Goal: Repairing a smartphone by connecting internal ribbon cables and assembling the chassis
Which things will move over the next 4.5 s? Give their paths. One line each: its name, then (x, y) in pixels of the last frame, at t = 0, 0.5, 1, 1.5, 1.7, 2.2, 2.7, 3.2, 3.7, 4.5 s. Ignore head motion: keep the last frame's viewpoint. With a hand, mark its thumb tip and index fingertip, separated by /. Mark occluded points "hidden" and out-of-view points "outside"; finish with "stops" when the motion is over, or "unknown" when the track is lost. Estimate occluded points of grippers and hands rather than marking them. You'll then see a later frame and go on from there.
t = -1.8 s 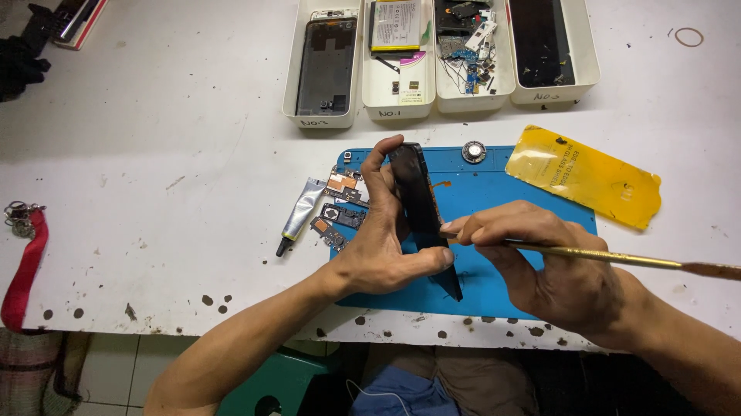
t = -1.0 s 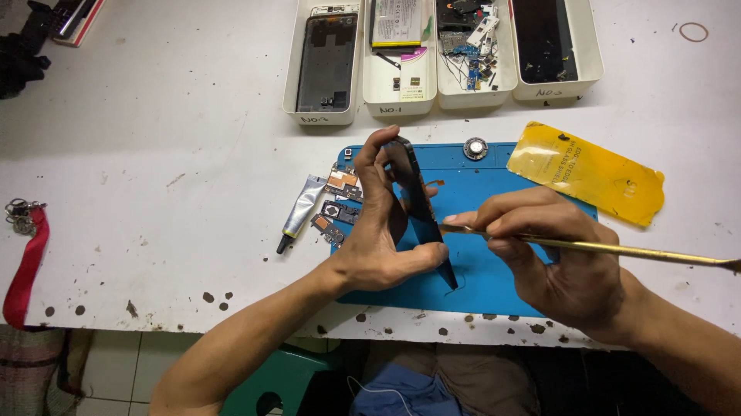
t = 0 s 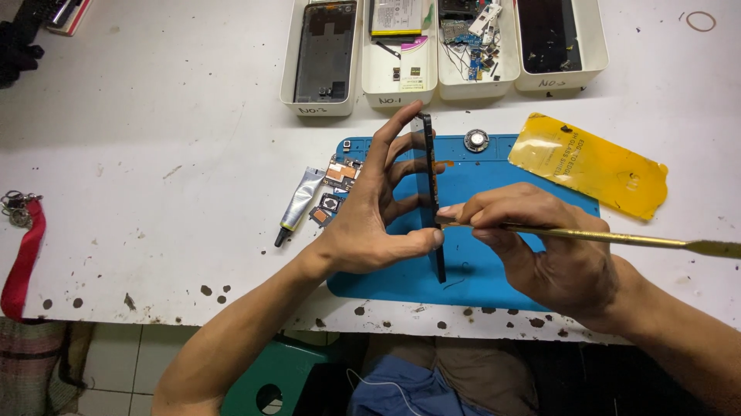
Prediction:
black smartphone chassis with orange ribbon cables: (430, 198) (432, 198) (426, 199) (408, 174) (403, 168) (404, 168) (401, 167) (388, 175) (416, 229) (460, 252)
gold metal pry tool: (602, 237) (596, 253) (613, 190) (603, 169) (596, 196) (582, 142) (543, 133) (568, 139) (515, 199) (551, 386)
left hand: (437, 235)/(419, 108) (441, 235)/(420, 108) (432, 232)/(415, 110) (415, 196)/(380, 94) (410, 185)/(373, 92) (404, 195)/(374, 92) (390, 175)/(399, 117) (398, 169)/(392, 132) (435, 224)/(432, 154) (463, 272)/(390, 177)
right hand: (481, 227)/(478, 219) (470, 238)/(464, 222) (504, 211)/(505, 191) (510, 202)/(505, 188) (503, 228)/(498, 209) (524, 171)/(499, 175) (507, 160)/(483, 177) (550, 143)/(507, 173) (493, 207)/(466, 185) (480, 288)/(500, 285)

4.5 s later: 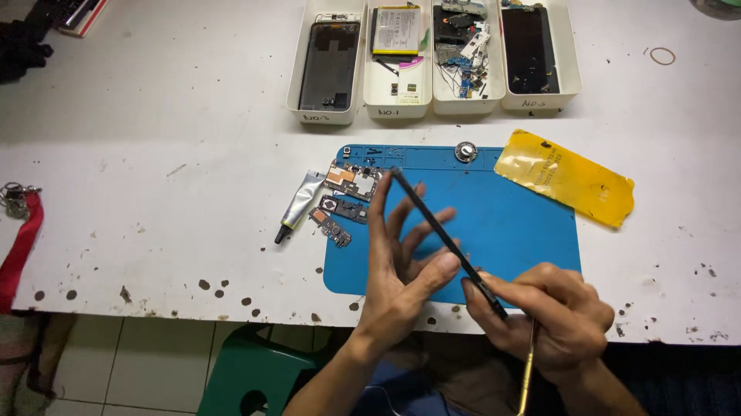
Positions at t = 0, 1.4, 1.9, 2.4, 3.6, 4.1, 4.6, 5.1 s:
black smartphone chassis with orange ribbon cables: (450, 244) (451, 279) (452, 279) (458, 278) (467, 267) (467, 266) (473, 263) (479, 267)
gold metal pry tool: (529, 364) (586, 221) (579, 216) (581, 255) (614, 300) (574, 333) (609, 329) (631, 332)
left hand: (454, 258)/(390, 175) (465, 297)/(422, 202) (464, 297)/(423, 203) (475, 300)/(422, 205) (497, 304)/(440, 211) (496, 300)/(442, 213) (505, 295)/(445, 211) (502, 300)/(448, 222)
right hand: (468, 278)/(486, 274) (511, 220)/(474, 213) (496, 216)/(468, 213) (492, 243)/(466, 228) (534, 284)/(499, 238) (508, 307)/(482, 253) (521, 291)/(490, 248) (548, 302)/(510, 262)

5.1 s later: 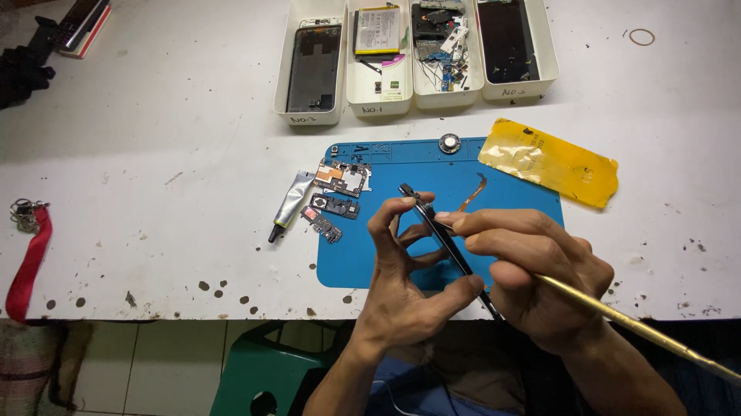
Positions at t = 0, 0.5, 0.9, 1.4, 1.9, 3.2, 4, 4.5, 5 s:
black smartphone chassis with orange ribbon cables: (453, 251) (447, 251) (444, 246) (435, 243) (415, 230) stops
gold metal pry tool: (585, 298) (562, 313) (553, 292) (536, 260) (591, 292) (572, 265) (527, 337) (565, 321) (539, 337)
left hand: (478, 282)/(420, 209) (479, 280)/(415, 211) (476, 281)/(412, 215) (446, 260)/(398, 211) (401, 234)/(348, 202) (405, 240)/(355, 220) (402, 241)/(351, 224) (403, 249)/(352, 226) (401, 248)/(352, 228)
right hand: (506, 275)/(476, 241) (477, 284)/(454, 252) (458, 260)/(446, 248) (450, 248)/(434, 240) (493, 277)/(465, 248) (480, 260)/(460, 249) (485, 319)/(471, 289) (500, 298)/(477, 277) (511, 346)/(488, 302)

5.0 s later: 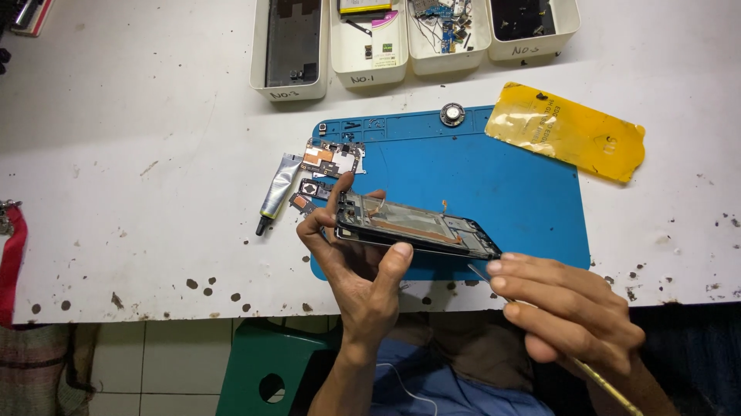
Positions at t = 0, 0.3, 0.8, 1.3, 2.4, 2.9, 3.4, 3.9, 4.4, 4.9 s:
black smartphone chassis with orange ribbon cables: (416, 228) (418, 227) (415, 228) (415, 231) (415, 227) (416, 228) (413, 229) (412, 235) (406, 245) (398, 246)
gold metal pry tool: (562, 347) (567, 345) (563, 339) (607, 327) (559, 344) (556, 343) (552, 340) (568, 332) (550, 338) (653, 267)
left hand: (401, 245)/(344, 225) (403, 246)/(345, 225) (402, 247)/(343, 225) (402, 247)/(345, 227) (400, 241)/(343, 221) (402, 244)/(344, 222) (399, 245)/(344, 227) (401, 251)/(343, 231) (392, 260)/(338, 234) (385, 269)/(331, 231)
right hand: (529, 357)/(501, 305) (531, 349)/(507, 300) (521, 332)/(497, 289) (534, 301)/(503, 282) (532, 352)/(511, 308) (514, 333)/(496, 293) (511, 338)/(493, 294) (541, 326)/(512, 296) (535, 375)/(516, 336) (616, 241)/(614, 228)

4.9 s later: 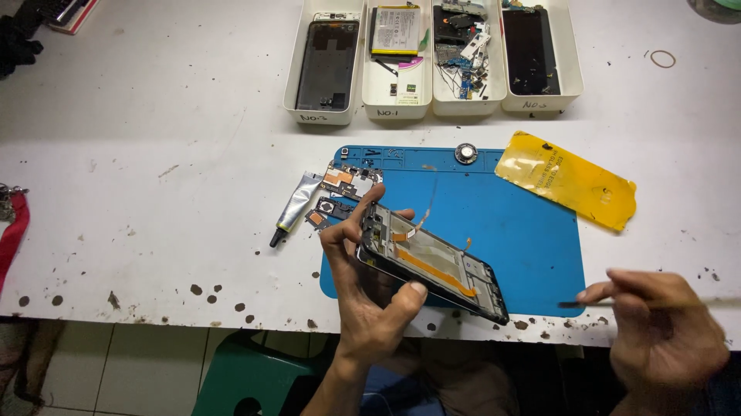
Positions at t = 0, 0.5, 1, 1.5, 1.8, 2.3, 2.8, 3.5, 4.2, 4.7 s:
black smartphone chassis with orange ribbon cables: (428, 265) (453, 212) (513, 209) (513, 226) (507, 222) (458, 227) (464, 235) (476, 234) (479, 239) (491, 237)
gold metal pry tool: (654, 307) (640, 229) outside (616, 48) (597, 63) (596, 209) (583, 218) stops
left hand: (413, 286)/(366, 244) (454, 263)/(440, 188) (472, 267)/(515, 158) (469, 269)/(518, 182) (465, 269)/(517, 198) (426, 248)/(456, 162) (433, 250)/(460, 166) (453, 260)/(478, 182) (462, 265)/(487, 186) (473, 274)/(500, 197)
right hand: (619, 281)/(616, 269) (620, 247)/(639, 223) outside/(695, 107) (591, 97)/(575, 55) (560, 132)/(541, 101) (587, 238)/(580, 201) (547, 272)/(583, 164) (500, 217)/(503, 215) (503, 224)/(498, 221) (506, 251)/(530, 191)

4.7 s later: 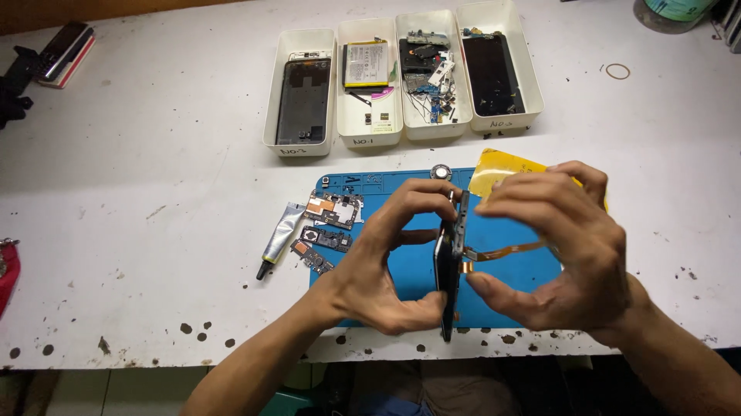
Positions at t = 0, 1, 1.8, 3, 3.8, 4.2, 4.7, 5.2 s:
black smartphone chassis with orange ribbon cables: (452, 261) (465, 253) (440, 249) (456, 291) (453, 291) (452, 293) (439, 267) (444, 263)
left hand: (440, 297)/(456, 222) (444, 306)/(462, 232) (414, 271)/(432, 210) (423, 296)/(440, 231) (437, 307)/(449, 259) (430, 293)/(448, 258) (430, 294)/(444, 249) (438, 297)/(454, 257)
right hand: (471, 271)/(486, 214) (453, 304)/(471, 199) (578, 214)/(560, 201) (459, 277)/(464, 258) (473, 280)/(466, 264) (468, 287)/(466, 269) (479, 304)/(493, 213) (461, 296)/(453, 237)

